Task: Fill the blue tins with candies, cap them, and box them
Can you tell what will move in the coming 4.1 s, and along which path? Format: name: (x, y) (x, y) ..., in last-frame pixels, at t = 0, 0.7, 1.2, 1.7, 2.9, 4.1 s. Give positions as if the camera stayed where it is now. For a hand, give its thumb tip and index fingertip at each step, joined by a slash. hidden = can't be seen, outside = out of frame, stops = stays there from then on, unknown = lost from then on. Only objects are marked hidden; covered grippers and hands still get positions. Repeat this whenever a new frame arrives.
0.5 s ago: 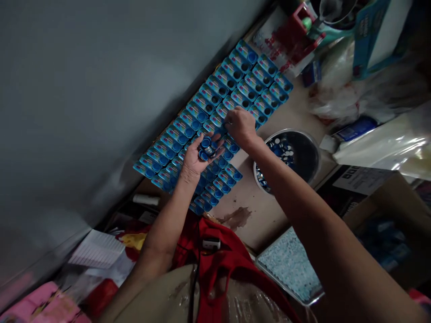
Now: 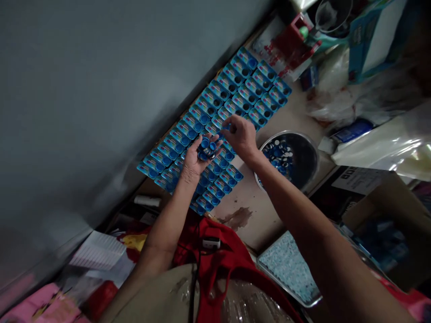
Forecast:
handful of small blue tins: (207, 149) (199, 147) (201, 149) (217, 154) (224, 152) (212, 142)
small round blue tin: (232, 128) (210, 112) hidden hidden hidden hidden
left hand: (201, 137)/(207, 136) (191, 134)/(199, 131) (197, 135)/(205, 129) (216, 141)/(223, 137) (226, 134)/(226, 135) (216, 123)/(214, 126)
right hand: (221, 134)/(219, 130) (213, 113)/(210, 112) (210, 113)/(208, 110) (222, 147)/(221, 148) (232, 136)/(230, 139) (216, 121)/(211, 122)

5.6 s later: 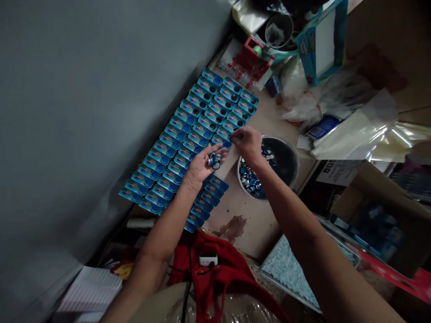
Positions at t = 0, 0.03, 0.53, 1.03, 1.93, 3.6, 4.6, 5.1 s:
handful of small blue tins: (214, 161) (214, 160) (210, 153) (206, 151) (199, 148) (213, 167) (214, 137) (212, 143)
left hand: (210, 146)/(221, 143) (210, 145)/(221, 142) (208, 142)/(213, 137) unknown
right hand: (233, 141)/(228, 138) (233, 140)/(230, 138) (230, 135)/(229, 130) (217, 155)/(212, 154) (213, 125)/(213, 122) (224, 170)/(217, 171) (236, 130)/(241, 123) (219, 143)/(217, 144)

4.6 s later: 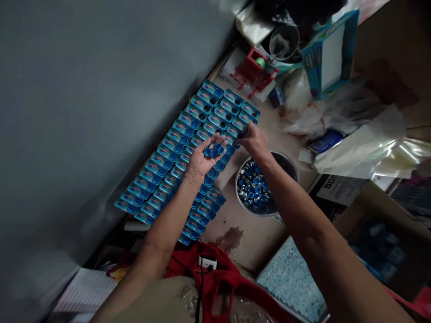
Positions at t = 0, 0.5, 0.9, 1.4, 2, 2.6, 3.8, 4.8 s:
handful of small blue tins: (214, 151) (212, 156) (199, 144) (199, 147) (189, 142) (195, 150) (214, 146) (205, 144)
left hand: (211, 140)/(218, 134) (211, 146)/(216, 139) (196, 134)/(201, 128) (196, 136)/(202, 130) (185, 128)/(192, 120) (193, 136)/(199, 128) (213, 133)/(221, 126) (205, 131)/(214, 125)
right hand: (237, 142)/(242, 136) (218, 158)/(216, 158) (222, 133)/(220, 132) (211, 137)/(206, 133) (206, 116)/(203, 116) (208, 141)/(200, 142) (238, 128)/(245, 125) (230, 123)/(225, 122)

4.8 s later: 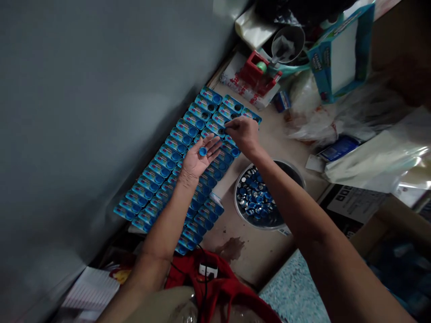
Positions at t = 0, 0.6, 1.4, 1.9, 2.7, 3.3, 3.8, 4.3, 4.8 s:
handful of small blue tins: hidden hidden hidden hidden hidden (261, 189) (253, 187) (240, 170) (224, 147)
left hand: (203, 139)/(212, 133) (189, 138)/(203, 133) (209, 133)/(203, 122) (215, 136)/(206, 115) (258, 177)/(261, 185) (265, 176)/(272, 179) (260, 173)/(266, 175) unknown
right hand: (229, 130)/(224, 128) (217, 133)/(215, 131) (210, 113)/(206, 111) (205, 104)/(209, 103) (255, 197)/(254, 192) (285, 192)/(281, 188) (267, 185)/(263, 180) (262, 173)/(256, 165) (247, 134)/(247, 131)

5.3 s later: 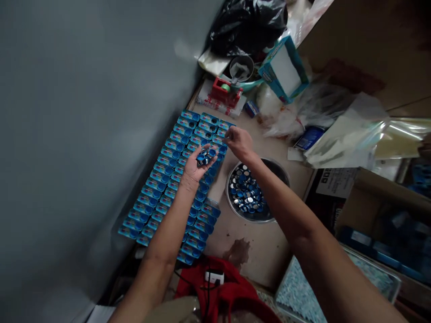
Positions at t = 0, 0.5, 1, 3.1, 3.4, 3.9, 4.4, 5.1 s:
handful of small blue tins: (205, 157) (212, 160) (212, 158) (178, 146) (180, 149) (193, 146) (196, 146) (198, 149)
left hand: (201, 146)/(209, 145) (211, 149)/(216, 146) (211, 146)/(219, 143) (170, 135)/(177, 131) (173, 139)/(178, 134) (189, 135)/(193, 130) (190, 136)/(198, 129) (193, 140)/(198, 133)
right hand: (224, 142)/(223, 139) (218, 157)/(214, 158) (217, 160)/(212, 160) (189, 119)/(193, 115) (190, 133)/(186, 132) (217, 120)/(213, 118) unknown

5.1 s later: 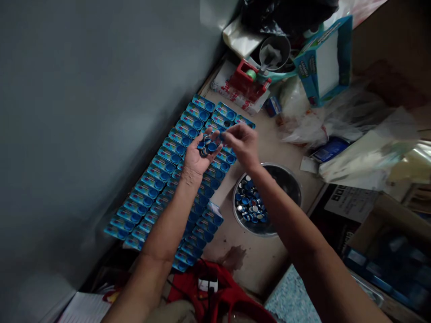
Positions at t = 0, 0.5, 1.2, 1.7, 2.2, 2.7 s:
handful of small blue tins: (207, 146) (208, 140) (214, 151) (217, 145) (221, 149) (219, 150)
small round blue tin: (222, 136) (229, 122) hidden hidden hidden hidden
small round blue tin: hidden hidden (232, 153) (247, 135) hidden hidden
small round blue tin: hidden hidden hidden hidden (244, 138) (251, 123)
left hand: (203, 134)/(210, 127) (202, 127)/(211, 120) (210, 140)/(220, 136) (214, 133)/(223, 127) (218, 137)/(227, 133) (217, 137)/(224, 133)
right hand: (223, 134)/(223, 135) (226, 121)/(231, 117) (222, 148)/(220, 149) (248, 130)/(250, 129) (235, 139)/(236, 138) (254, 126)/(251, 124)

